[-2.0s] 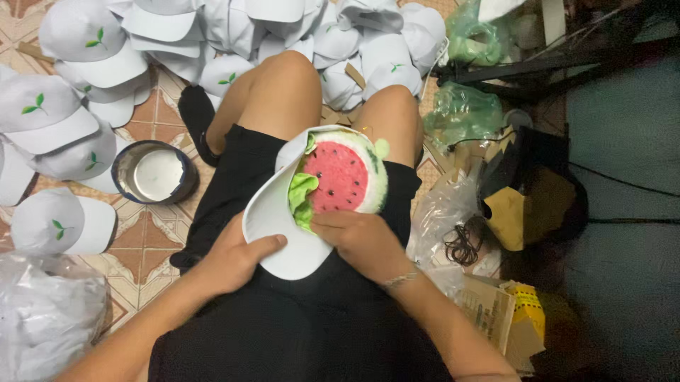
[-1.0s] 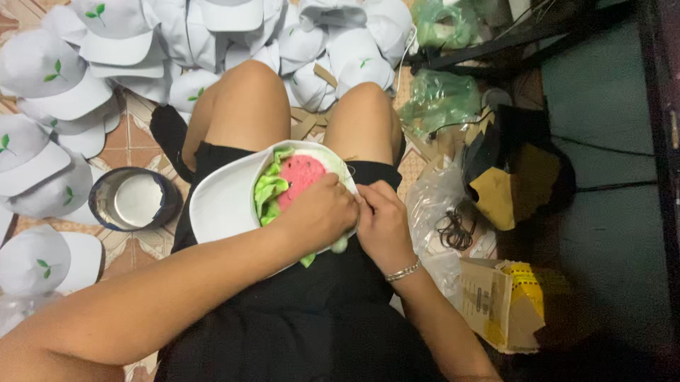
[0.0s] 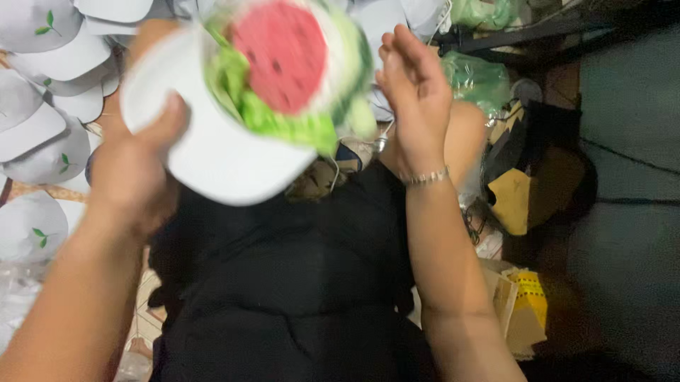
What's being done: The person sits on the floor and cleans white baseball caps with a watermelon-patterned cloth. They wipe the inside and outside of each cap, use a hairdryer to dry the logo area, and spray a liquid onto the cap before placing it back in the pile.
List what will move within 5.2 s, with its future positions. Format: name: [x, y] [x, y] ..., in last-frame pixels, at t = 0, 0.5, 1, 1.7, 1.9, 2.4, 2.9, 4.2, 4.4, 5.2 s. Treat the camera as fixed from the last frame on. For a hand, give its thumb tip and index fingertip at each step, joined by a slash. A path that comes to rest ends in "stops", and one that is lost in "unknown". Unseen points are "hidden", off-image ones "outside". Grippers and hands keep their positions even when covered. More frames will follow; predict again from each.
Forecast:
white baseball cap with green sprout logo: [218, 122] [182, 30] [200, 33] [258, 231] [261, 238] [252, 235] [263, 234] [270, 217] [272, 217] [316, 173]
watermelon plush toy: [292, 62] outside outside [302, 150] [296, 144] hidden hidden [330, 162] [324, 167] hidden
bright green cloth: [250, 101] [177, 11] [201, 13] [273, 148] hidden hidden hidden hidden hidden hidden
brown floral cloth: [317, 180] [300, 144] [307, 120] [315, 207] [325, 193] [329, 193] [344, 177] [289, 187] [291, 177] hidden
left hand: [176, 110]/[180, 84] [159, 14]/[157, 2] [178, 20]/[177, 13] [243, 218]/[248, 193] [233, 229]/[234, 157] [241, 222]/[243, 159] [246, 228]/[250, 161] [265, 245]/[269, 249] [269, 243]/[265, 257] [316, 257]/[305, 228]
right hand: [385, 69]/[397, 41] [305, 165]/[304, 163] [326, 105]/[323, 97] [265, 233]/[270, 191] [276, 201]/[272, 171] [274, 188]/[271, 162] [273, 221]/[269, 200] [300, 227]/[288, 205] [293, 218]/[286, 209] [319, 219]/[324, 201]

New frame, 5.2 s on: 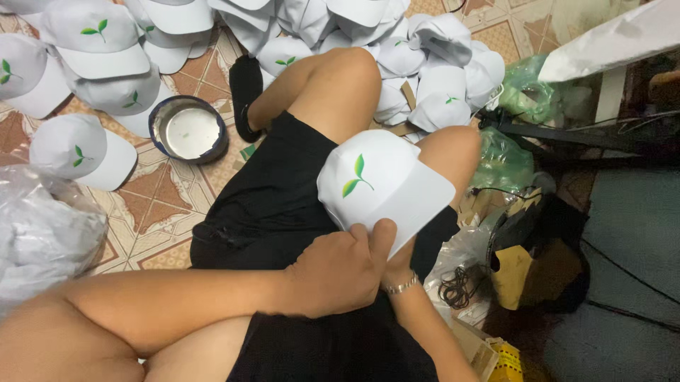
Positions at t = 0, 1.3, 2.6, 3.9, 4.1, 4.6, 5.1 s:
white baseball cap with green sprout logo: [380, 191] [361, 175] [375, 252] [383, 154] [376, 153] [381, 189] [371, 211]
watermelon plush toy: hidden [382, 221] hidden [363, 233] [343, 232] [359, 258] [372, 230]
brown floral cloth: hidden [380, 185] hidden [365, 179] [365, 170] [365, 176] [365, 182]
left hand: [370, 263]/[371, 233] [341, 226]/[330, 215] [357, 224]/[347, 161] [346, 178]/[356, 161] [342, 141]/[366, 148] [361, 223]/[388, 188] [361, 273]/[405, 230]
right hand: [360, 234]/[369, 220] [354, 217]/[361, 203] [371, 237]/[400, 209] [370, 197]/[364, 183] [352, 205]/[341, 187] [362, 236]/[362, 226] [337, 261]/[340, 233]

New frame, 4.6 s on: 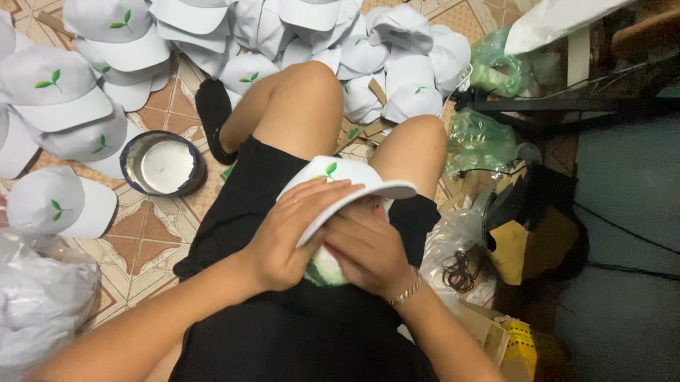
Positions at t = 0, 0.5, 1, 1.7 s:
white baseball cap with green sprout logo: [338, 193] [335, 216] [301, 182] [332, 248]
watermelon plush toy: [327, 265] [339, 234] [348, 209] hidden
left hand: [322, 231]/[342, 192] [331, 280]/[365, 230] [362, 364]/[394, 353] [312, 247]/[263, 182]
right hand: [330, 243]/[328, 233] [312, 270]/[311, 242] [298, 251]/[287, 225] [368, 241]/[395, 228]

